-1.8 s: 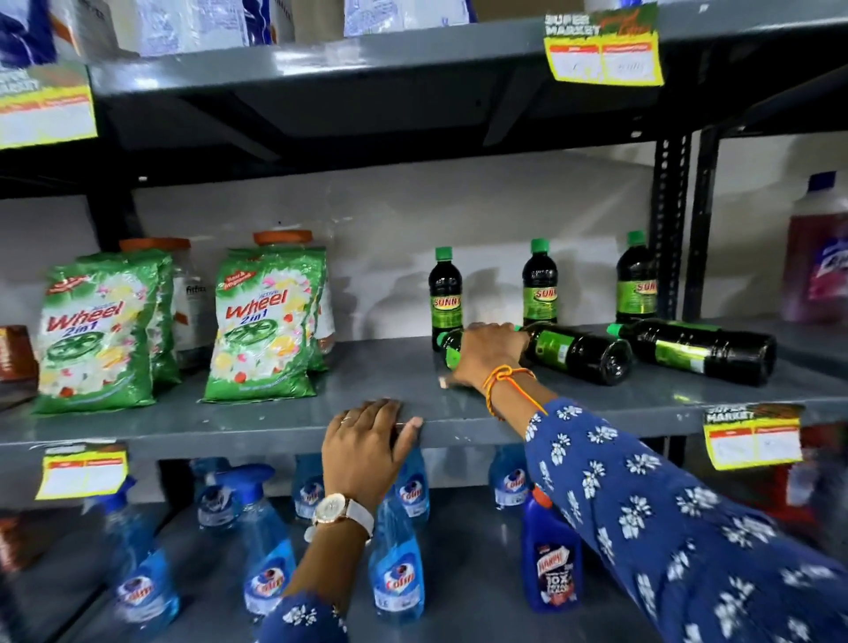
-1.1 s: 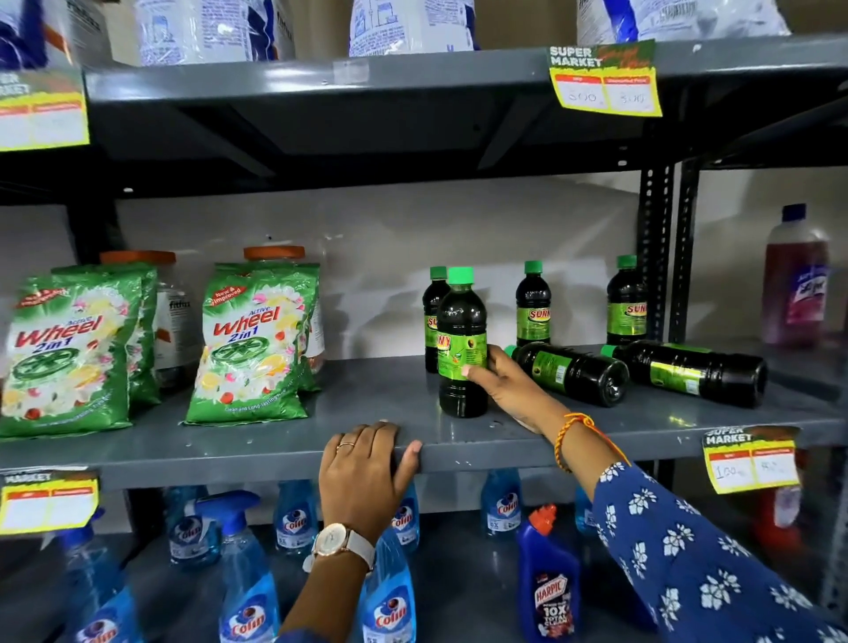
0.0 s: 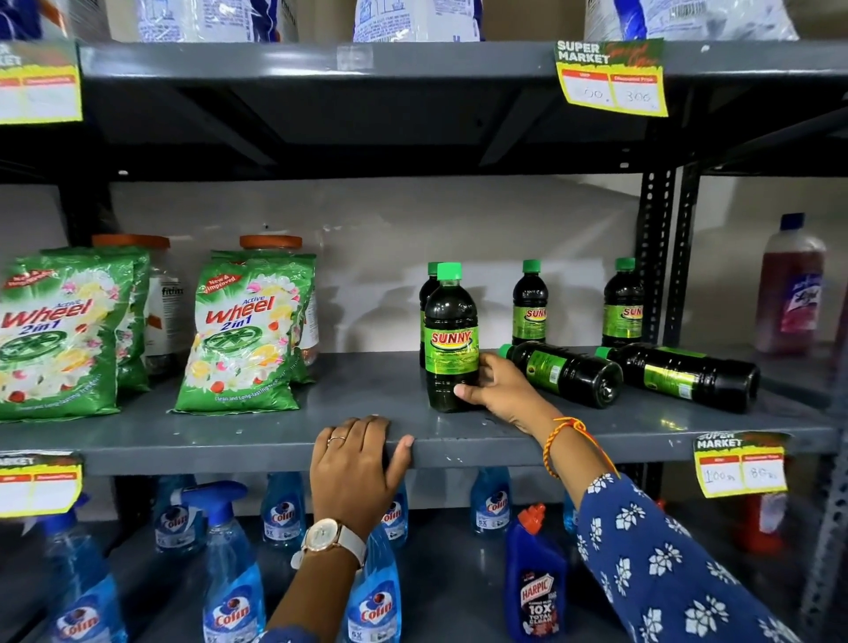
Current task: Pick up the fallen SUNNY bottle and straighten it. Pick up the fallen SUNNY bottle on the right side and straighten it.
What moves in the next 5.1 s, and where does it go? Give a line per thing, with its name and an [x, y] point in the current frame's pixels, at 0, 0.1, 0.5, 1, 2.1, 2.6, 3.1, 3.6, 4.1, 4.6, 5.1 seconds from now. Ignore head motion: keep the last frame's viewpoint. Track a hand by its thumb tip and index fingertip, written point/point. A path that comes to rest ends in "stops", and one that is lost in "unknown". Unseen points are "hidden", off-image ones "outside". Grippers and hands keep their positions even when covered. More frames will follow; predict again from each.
dark SUNNY bottle with green cap: [563, 373] [563, 373] [563, 373] [563, 373] [568, 336] [569, 337] [570, 334] [591, 343] [602, 344] stops
dark SUNNY bottle with green cap: [680, 375] [680, 375] [680, 375] [680, 375] [680, 375] [680, 375] [680, 375] [680, 375] [680, 375] [688, 335] [691, 330]
left hand: [404, 435]/[381, 434] [404, 434]/[381, 435] [405, 433]/[380, 437] [486, 451]/[466, 423] [563, 409]/[543, 418] [564, 410]/[546, 422] [563, 410]/[546, 424] [559, 411]/[547, 426] [638, 406]/[609, 385] [702, 421]/[679, 425] [700, 424]/[673, 423]
right hand: [453, 394]/[459, 364] [455, 397]/[457, 366] [461, 410]/[462, 376] [512, 364]/[536, 332] [561, 360]/[582, 338] [557, 382]/[574, 358] [564, 388]/[576, 361] [589, 407]/[589, 376] [655, 342]/[665, 320] [672, 348]/[677, 335] [688, 338]/[689, 324]

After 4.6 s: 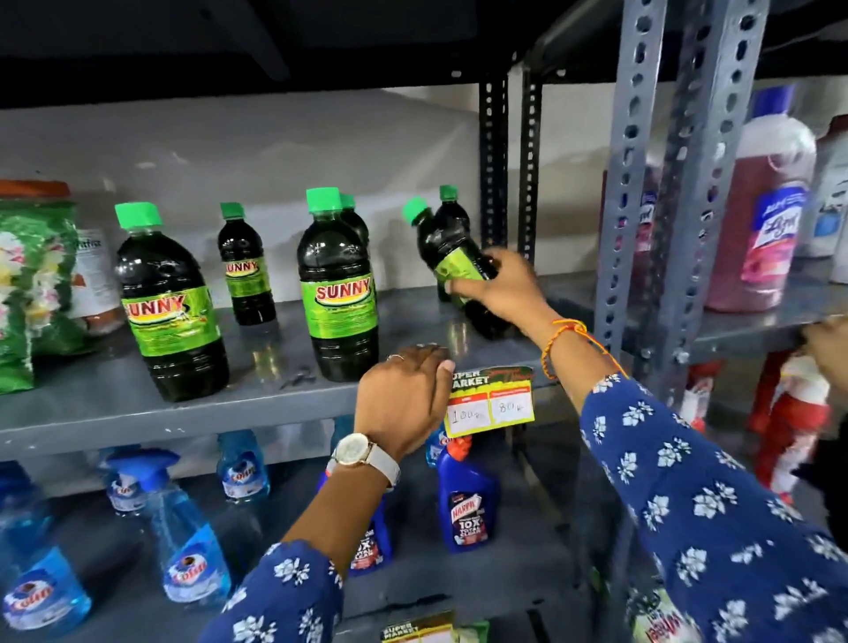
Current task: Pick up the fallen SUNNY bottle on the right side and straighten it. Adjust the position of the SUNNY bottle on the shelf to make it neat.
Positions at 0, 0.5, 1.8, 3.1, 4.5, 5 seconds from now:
dark SUNNY bottle with green cap: [461, 269] [469, 263] [463, 262] [478, 271] stops
left hand: [445, 363]/[441, 366] [446, 366]/[440, 365] [448, 365]/[441, 363] [446, 363]/[443, 353] [210, 363]/[163, 361] [231, 365]/[143, 348]
right hand: [444, 285]/[459, 270] [459, 273]/[480, 257] [458, 309]/[472, 283] [480, 321]/[507, 275] [315, 366]/[356, 318] [327, 359]/[388, 297]

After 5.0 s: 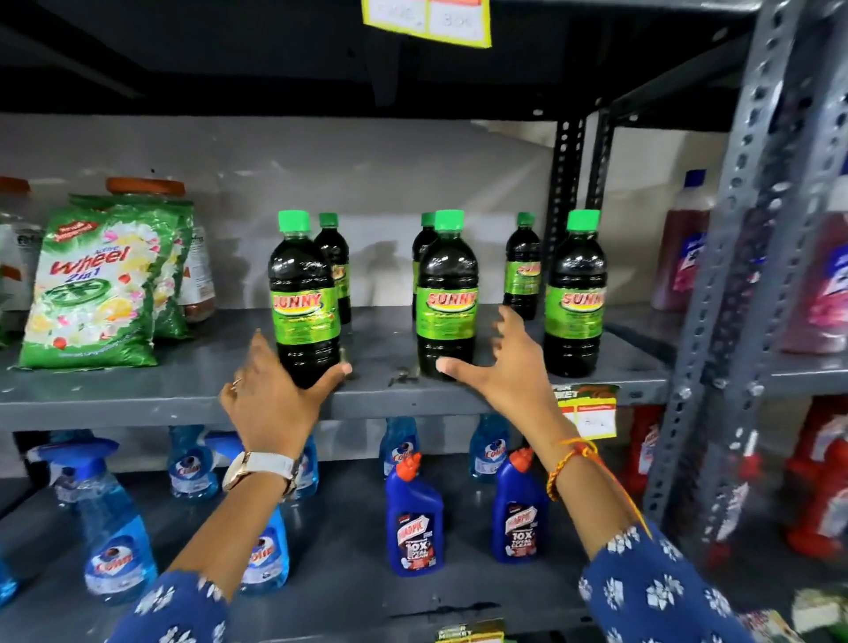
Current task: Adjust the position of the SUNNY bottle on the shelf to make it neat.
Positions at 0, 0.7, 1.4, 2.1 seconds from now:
left hand: [349, 361]/[268, 339] [476, 360]/[420, 350] [477, 352]/[423, 346] [458, 332]/[396, 291]
right hand: [440, 363]/[488, 312] [555, 363]/[571, 321] [557, 361]/[571, 322] [544, 316]/[608, 266]

